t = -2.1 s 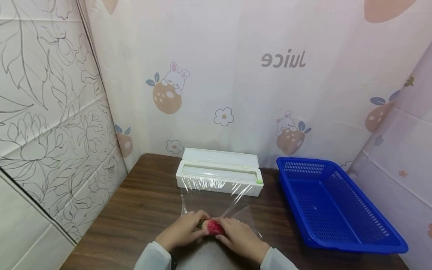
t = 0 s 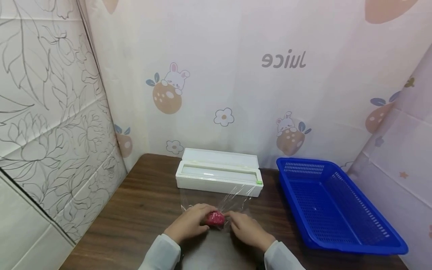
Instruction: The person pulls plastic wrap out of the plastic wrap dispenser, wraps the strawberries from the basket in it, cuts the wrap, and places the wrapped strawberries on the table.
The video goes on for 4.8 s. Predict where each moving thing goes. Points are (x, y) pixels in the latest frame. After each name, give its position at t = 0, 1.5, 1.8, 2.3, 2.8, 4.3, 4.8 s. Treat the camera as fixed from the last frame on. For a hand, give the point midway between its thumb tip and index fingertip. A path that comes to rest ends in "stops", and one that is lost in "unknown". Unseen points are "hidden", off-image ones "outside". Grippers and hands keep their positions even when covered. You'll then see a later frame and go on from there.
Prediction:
red strawberry: (215, 219) (215, 213) (213, 212) (212, 208) (212, 206) (215, 197) (215, 195)
sheet of clear plastic wrap: (217, 206) (210, 206) (209, 205) (213, 201) (213, 200) (215, 196) (215, 194)
left hand: (219, 220) (198, 207) (190, 203) (212, 203) (218, 207) (215, 198) (214, 197)
right hand: (233, 220) (221, 216) (220, 214) (220, 208) (221, 208) (229, 195) (229, 197)

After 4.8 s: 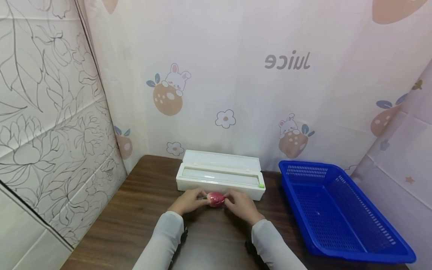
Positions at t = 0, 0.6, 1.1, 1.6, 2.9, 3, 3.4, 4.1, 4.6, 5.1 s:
green slide cutter of the wrap dispenser: (261, 185) (261, 185) (261, 185) (261, 185) (260, 185) (260, 185) (260, 185) (256, 185) (250, 184) (248, 184)
left hand: (215, 200) (207, 195) (187, 176) stops
right hand: (230, 201) (231, 202) (233, 201) (238, 199) (262, 186) (262, 187) (262, 188) (259, 188) (257, 187) (253, 187)

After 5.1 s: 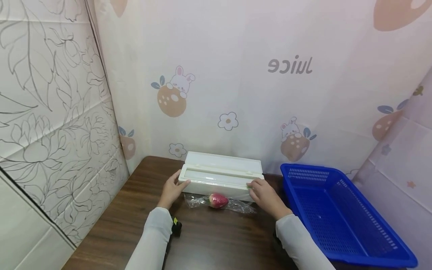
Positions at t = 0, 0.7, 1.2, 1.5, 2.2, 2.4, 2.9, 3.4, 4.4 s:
green slide cutter of the wrap dispenser: (250, 185) (249, 184) (246, 185) (242, 184) (238, 184) (238, 183) (236, 183) (233, 183) (227, 182)
right hand: (255, 189) (252, 189) (250, 189) (248, 188) (242, 187) (240, 188) (239, 187) (236, 186) (229, 184)

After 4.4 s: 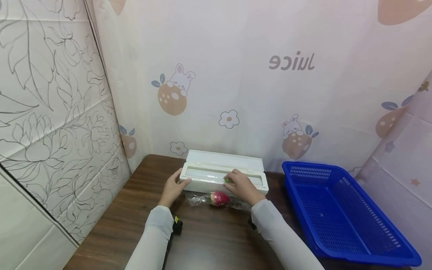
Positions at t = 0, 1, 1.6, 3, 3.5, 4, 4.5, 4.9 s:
green slide cutter of the wrap dispenser: (228, 181) (225, 180) (223, 180) (214, 179) (211, 178) (206, 178) (202, 177) (201, 178)
right hand: (231, 183) (229, 183) (227, 183) (218, 179) (215, 181) (212, 179) (208, 178) (206, 177)

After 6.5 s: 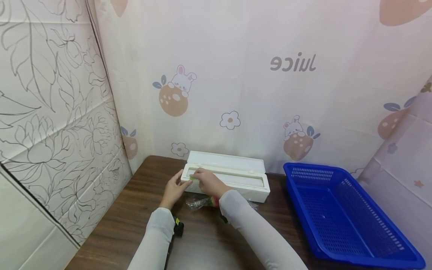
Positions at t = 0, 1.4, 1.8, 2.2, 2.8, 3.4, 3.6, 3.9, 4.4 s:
red strawberry: (215, 202) (215, 202) (215, 202) (215, 202) (218, 200) (219, 199) (219, 199) (220, 203) (224, 215)
sheet of clear plastic wrap: (205, 202) (205, 202) (205, 202) (205, 202) (217, 201) (220, 200) (220, 200) (221, 203) (223, 210)
left hand: (193, 175) (193, 175) (193, 177) (195, 176) (213, 197) (225, 198) (225, 199) (225, 203) (226, 212)
right hand: (201, 179) (192, 180) (197, 173) (217, 164) (228, 200) (233, 202) (233, 203) (233, 206) (236, 215)

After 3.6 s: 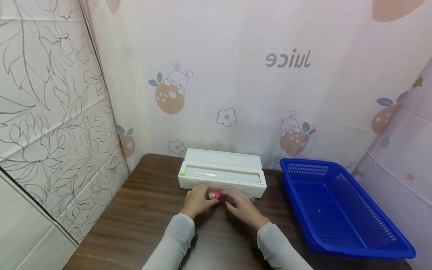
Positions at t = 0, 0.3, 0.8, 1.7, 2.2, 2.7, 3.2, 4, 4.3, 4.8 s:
red strawberry: (216, 195) (217, 199) (221, 210) (219, 213) (219, 209) (219, 207) stops
sheet of clear plastic wrap: (216, 196) (217, 198) (220, 204) (219, 211) (218, 209) (218, 207) stops
left hand: (223, 196) (223, 199) (224, 208) (220, 207) (224, 211) (225, 206) (224, 205) (225, 201) (224, 202) (225, 205)
right hand: (230, 199) (231, 202) (233, 211) (226, 215) (225, 211) (226, 208) (230, 202) stops

